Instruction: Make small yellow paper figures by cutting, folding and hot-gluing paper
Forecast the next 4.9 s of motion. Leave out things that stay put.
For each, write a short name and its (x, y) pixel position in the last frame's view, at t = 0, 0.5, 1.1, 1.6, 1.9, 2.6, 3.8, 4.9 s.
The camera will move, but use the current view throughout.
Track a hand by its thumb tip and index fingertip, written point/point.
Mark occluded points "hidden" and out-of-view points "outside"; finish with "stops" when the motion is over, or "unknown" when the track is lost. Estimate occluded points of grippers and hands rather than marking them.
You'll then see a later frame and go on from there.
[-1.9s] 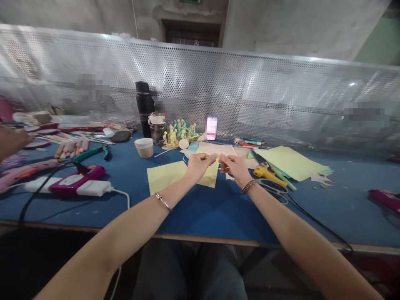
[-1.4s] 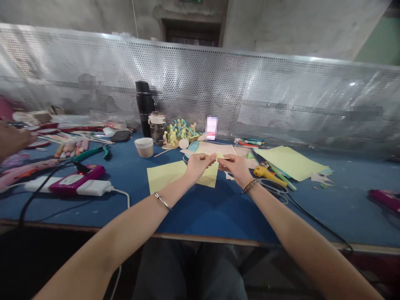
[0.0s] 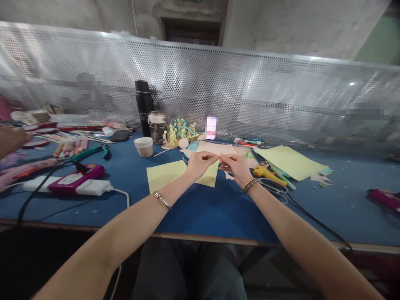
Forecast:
left hand: (219, 157)/(218, 158) (214, 150)/(219, 158) (218, 158)/(217, 159) (220, 159)/(218, 161) (221, 158)/(219, 164) (220, 162)/(220, 157) (218, 161)/(218, 158) (216, 161)/(219, 158)

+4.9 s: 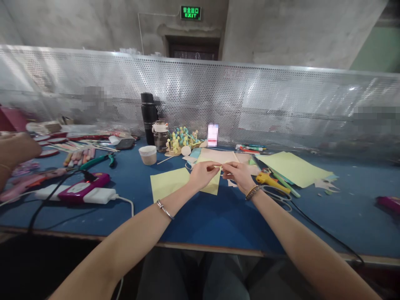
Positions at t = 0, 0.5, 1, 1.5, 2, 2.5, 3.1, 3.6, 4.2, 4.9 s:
right hand: (222, 165)/(222, 168) (223, 166)/(222, 168) (222, 166)/(222, 169) (222, 165)/(221, 168) (223, 165)/(221, 164) (223, 172)/(223, 172) (221, 167)/(221, 169) (220, 169)/(221, 171) (228, 160)/(230, 166) (266, 183)/(272, 182)

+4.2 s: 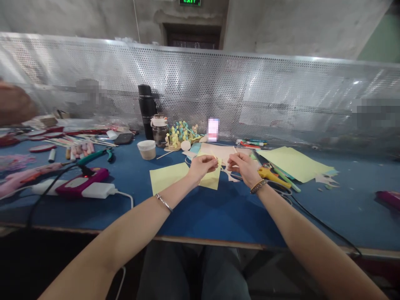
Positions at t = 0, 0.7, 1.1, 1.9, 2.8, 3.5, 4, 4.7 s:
small folded yellow paper strip: (216, 160) (215, 161) (212, 159) (207, 154) stops
yellow hot glue gun: (271, 175) (267, 172) (274, 148) (240, 155) (236, 162) stops
left hand: (220, 160)/(217, 161) (219, 161)/(215, 162) (216, 158)/(213, 160) (210, 155)/(208, 157) stops
right hand: (229, 155)/(231, 161) (266, 178)/(272, 177) (273, 153)/(274, 157) (234, 159)/(233, 161) (232, 166)/(234, 174) (231, 166)/(236, 174) stops

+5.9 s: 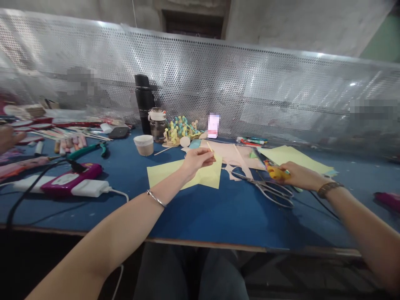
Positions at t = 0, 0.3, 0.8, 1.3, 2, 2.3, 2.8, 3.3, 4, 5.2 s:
small folded yellow paper strip: (211, 150) (212, 151) (214, 151) (219, 156) (220, 157) (220, 158) (220, 159) (221, 159) (221, 159) (223, 161)
yellow hot glue gun: (277, 172) (280, 175) (282, 179) stops
left hand: (215, 153)/(213, 154) (216, 153)/(214, 155) (218, 154)/(217, 155) (221, 155)/(218, 157) (221, 155)/(218, 157) (221, 155)/(220, 157) (221, 155)/(219, 158) (222, 155)/(218, 158) (222, 156)/(219, 159) (224, 157)/(222, 161)
right hand: (274, 179)/(277, 173) (280, 184)/(282, 180) (226, 156)/(227, 147) (222, 162)/(222, 157) (222, 163)/(222, 159) (223, 163)/(223, 160) (223, 162)/(223, 160) (222, 163)/(223, 160) (223, 163)/(225, 160) (225, 161)/(225, 162)

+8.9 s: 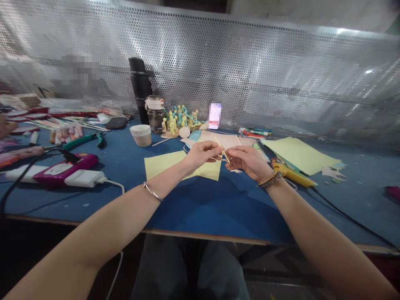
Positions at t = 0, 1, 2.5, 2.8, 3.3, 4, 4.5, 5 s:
small folded yellow paper strip: (224, 154) (223, 153) (212, 141) stops
yellow hot glue gun: (288, 172) (288, 172) (282, 162) (264, 140) (245, 151) stops
left hand: (224, 148)/(221, 153) (223, 147)/(220, 153) (216, 143)/(216, 145) (212, 140)/(213, 146) stops
right hand: (228, 151)/(227, 154) (225, 156)/(225, 158) (289, 169)/(290, 167) (265, 151)/(261, 144) (243, 150)/(235, 160) (243, 150)/(238, 161) (242, 149)/(235, 160) (242, 150)/(235, 161)

